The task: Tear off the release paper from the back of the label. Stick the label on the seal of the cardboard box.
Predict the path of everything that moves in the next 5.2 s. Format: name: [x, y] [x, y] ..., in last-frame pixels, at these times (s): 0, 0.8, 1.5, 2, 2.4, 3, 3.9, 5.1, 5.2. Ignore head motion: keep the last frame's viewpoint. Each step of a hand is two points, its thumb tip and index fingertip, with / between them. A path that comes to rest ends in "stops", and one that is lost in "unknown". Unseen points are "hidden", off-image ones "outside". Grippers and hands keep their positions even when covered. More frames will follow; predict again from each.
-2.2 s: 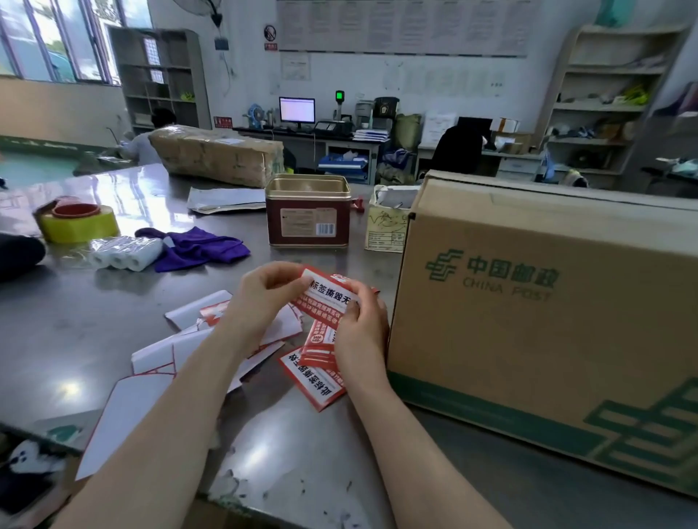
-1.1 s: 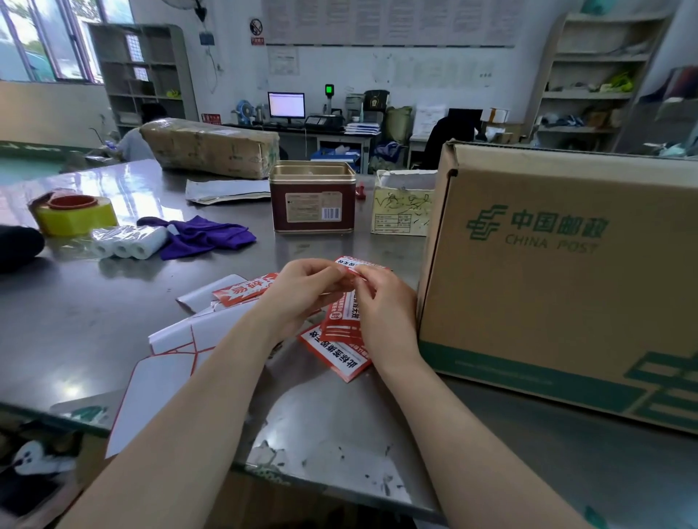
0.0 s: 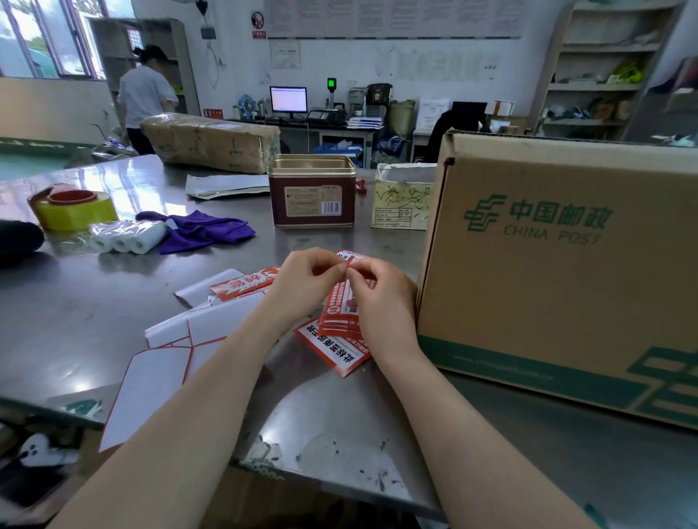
red and white seal label: [348, 262] [352, 262] [335, 271] [337, 263] [318, 265] [320, 260] [367, 88] [474, 121] [475, 124]
white release paper: hidden [335, 263] [273, 272] [222, 310] stops
left hand: [344, 262]/[352, 266] [325, 250]/[337, 264] [240, 256]/[251, 261] [309, 276]/[298, 255] [322, 285]/[307, 280] [281, 255]/[278, 258] [339, 126]/[349, 142] [430, 134]/[418, 143] [429, 138]/[421, 149]
right hand: [352, 263]/[346, 260] [370, 254]/[366, 262] [370, 254]/[367, 263] [362, 247]/[362, 255] [339, 254]/[343, 250] [354, 248]/[352, 258] [398, 29]/[404, 67] [521, 108]/[519, 130] [522, 112]/[524, 132]

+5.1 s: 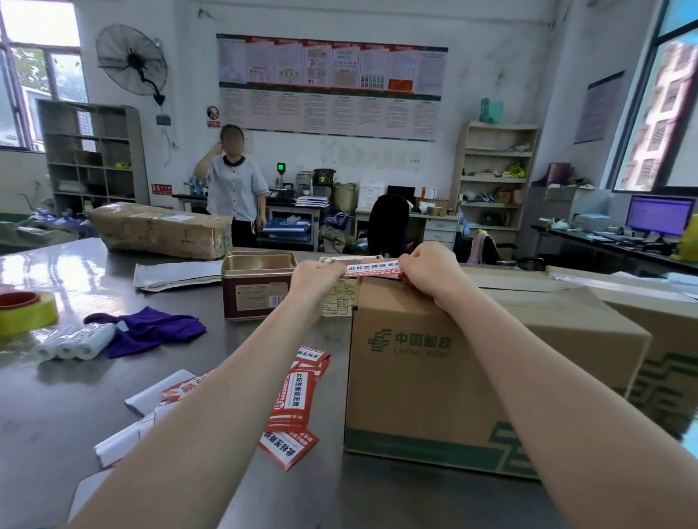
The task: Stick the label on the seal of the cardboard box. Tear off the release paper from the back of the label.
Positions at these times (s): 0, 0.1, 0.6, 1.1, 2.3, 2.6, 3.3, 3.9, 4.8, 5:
red and white seal label: [372, 268] [373, 269] [374, 273] [378, 273] [387, 276] [386, 279] [379, 280] [382, 285] hidden hidden
left hand: [347, 269]/[339, 276] [347, 271]/[342, 278] [352, 281]/[346, 283] [358, 293]/[355, 301] [421, 267]/[412, 269] [420, 277]/[424, 281] [354, 274]/[354, 312] [253, 281]/[291, 307] [247, 390]/[259, 371] [249, 392]/[257, 377]
right hand: [403, 256]/[403, 271] [404, 258]/[406, 273] [406, 260]/[415, 271] [405, 259]/[413, 272] [433, 253]/[427, 259] [441, 261]/[428, 260] [407, 285]/[392, 295] [311, 344]/[288, 328] [286, 398]/[299, 377] [275, 395]/[305, 378]

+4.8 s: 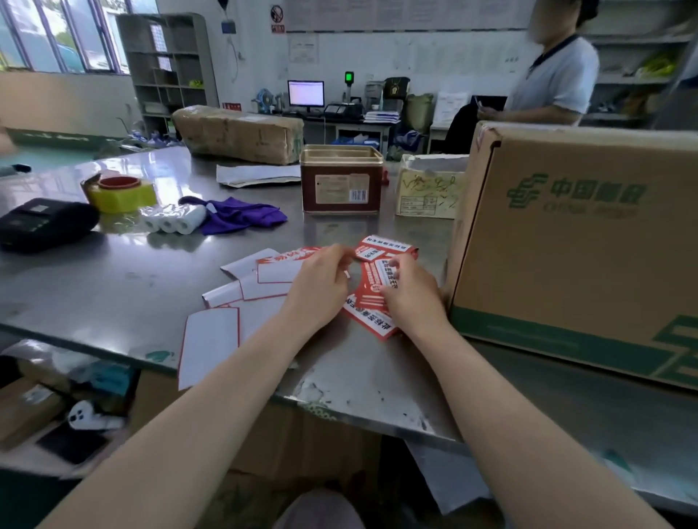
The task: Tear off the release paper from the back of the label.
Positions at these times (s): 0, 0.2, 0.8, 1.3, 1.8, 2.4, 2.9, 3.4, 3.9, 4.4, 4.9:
red and white seal label: [381, 275] [378, 275] [368, 263] [368, 254] [378, 259] [366, 232] [367, 259] [364, 257] [366, 258] [361, 258] [363, 266]
left hand: [337, 267]/[349, 252] [339, 270]/[347, 257] [337, 237]/[340, 251] [347, 247]/[343, 242] [340, 244]/[349, 248] [339, 244]/[349, 252] [351, 253]/[365, 258] [353, 256]/[368, 257] [354, 258]/[366, 259] [351, 259]/[360, 259] [356, 261]/[367, 258]
right hand: [376, 281]/[390, 263] [366, 276]/[396, 265] [388, 260]/[379, 250] [383, 245]/[391, 236] [405, 240]/[408, 224] [352, 261]/[360, 238] [365, 257]/[359, 250] [367, 256]/[359, 254] [370, 256]/[361, 254] [367, 258]/[360, 256] [371, 250]/[365, 260]

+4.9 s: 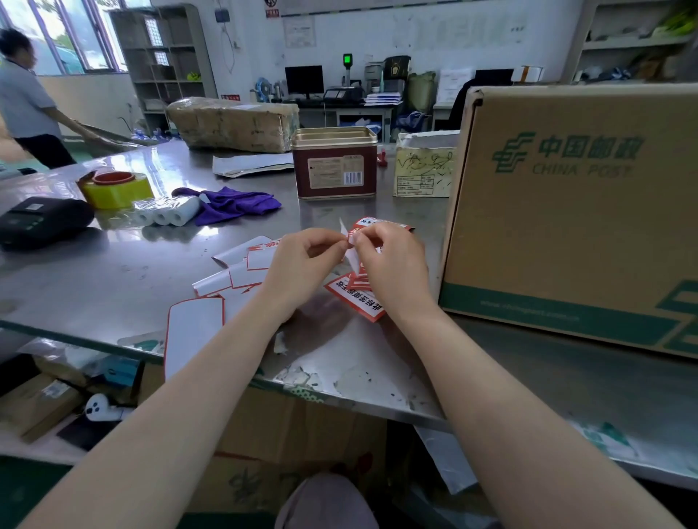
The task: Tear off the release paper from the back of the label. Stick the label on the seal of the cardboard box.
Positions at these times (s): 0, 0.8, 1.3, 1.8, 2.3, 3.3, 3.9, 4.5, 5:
red and white seal label: [351, 245] [353, 233] [367, 227] [381, 225] [357, 228] [341, 221] [334, 100] [589, 14] [620, 35]
white release paper: [346, 240] [291, 230] [305, 247] [306, 265] [320, 261] [320, 261] [320, 261] hidden hidden
left hand: [343, 239]/[355, 236] [247, 215]/[257, 227] [257, 236]/[245, 243] [257, 249]/[259, 239] [355, 236]/[340, 232] [303, 211]/[301, 223] [313, 126]/[316, 146] [504, 37]/[478, 73] [509, 69]/[475, 68]
right hand: [358, 227]/[354, 239] [397, 219]/[393, 230] [404, 211]/[396, 215] [400, 201]/[393, 206] [373, 203]/[365, 219] [383, 205]/[380, 212] [351, 47]/[353, 80] outside/[635, 51] [665, 40]/[658, 57]

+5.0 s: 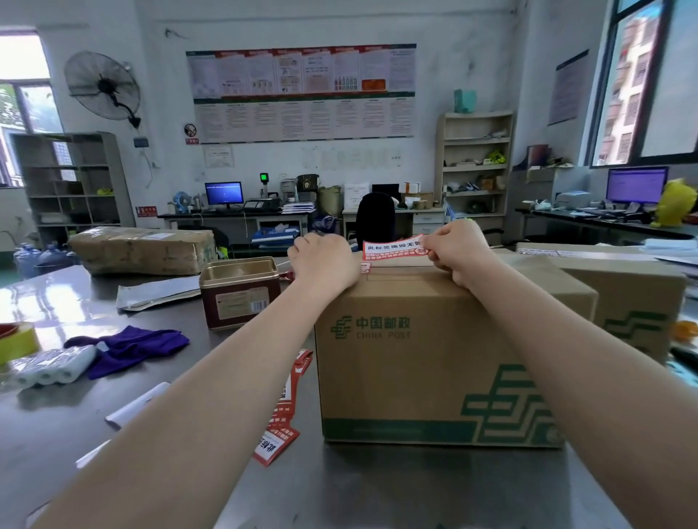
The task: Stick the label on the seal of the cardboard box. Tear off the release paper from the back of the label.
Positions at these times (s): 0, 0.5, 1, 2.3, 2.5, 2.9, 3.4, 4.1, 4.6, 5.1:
red and white seal label: [394, 249] [394, 260] [397, 263] [426, 271] [413, 268] [393, 270] [394, 270] hidden hidden hidden
left hand: [344, 256]/[326, 251] [349, 257]/[360, 257] [359, 255]/[365, 265] [462, 273]/[443, 276] [420, 264]/[396, 289] [382, 258]/[357, 290] [295, 261]/[304, 263] [229, 399]/[241, 381] [230, 404]/[241, 384] [231, 405]/[238, 386]
right hand: [425, 242]/[423, 253] [422, 247]/[424, 257] [424, 249]/[427, 254] [455, 239]/[442, 246] [433, 244]/[413, 240] [414, 262]/[408, 269] [335, 296]/[320, 299] [243, 410]/[265, 397] [257, 409]/[266, 402] [263, 399]/[273, 388]

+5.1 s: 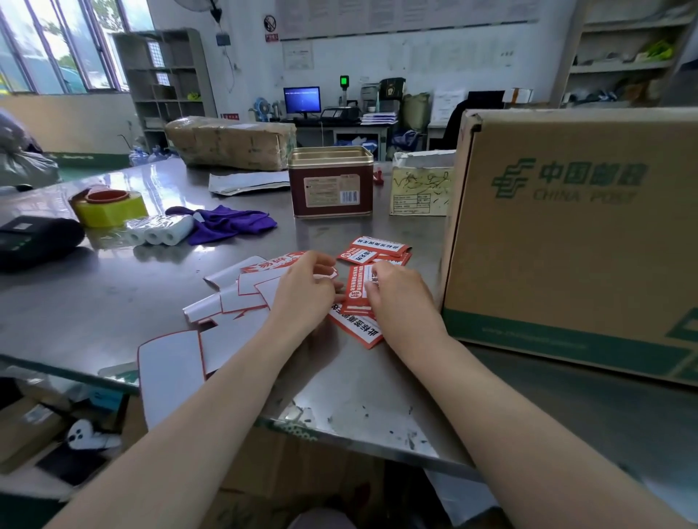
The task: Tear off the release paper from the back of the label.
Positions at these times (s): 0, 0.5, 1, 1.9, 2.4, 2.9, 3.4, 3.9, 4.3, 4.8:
red and white seal label: [363, 284] [371, 285] [365, 271] [349, 261] [346, 259] [344, 255] [339, 257] [323, 265] [325, 262] [330, 264]
left hand: [327, 281]/[335, 263] [331, 289]/[341, 260] [330, 269]/[331, 253] [326, 246]/[323, 246] [328, 243]/[319, 244] [300, 234]/[318, 238] [311, 262]/[317, 264] [330, 272]/[348, 275] [332, 273]/[344, 275] [325, 272]/[336, 270]
right hand: [363, 281]/[373, 272] [368, 277]/[376, 259] [364, 286]/[382, 258] [372, 246]/[386, 236] [381, 241]/[390, 237] [381, 242]/[389, 240] [376, 242]/[381, 226] [345, 276]/[331, 255] [357, 258]/[349, 243] [342, 270]/[336, 262]

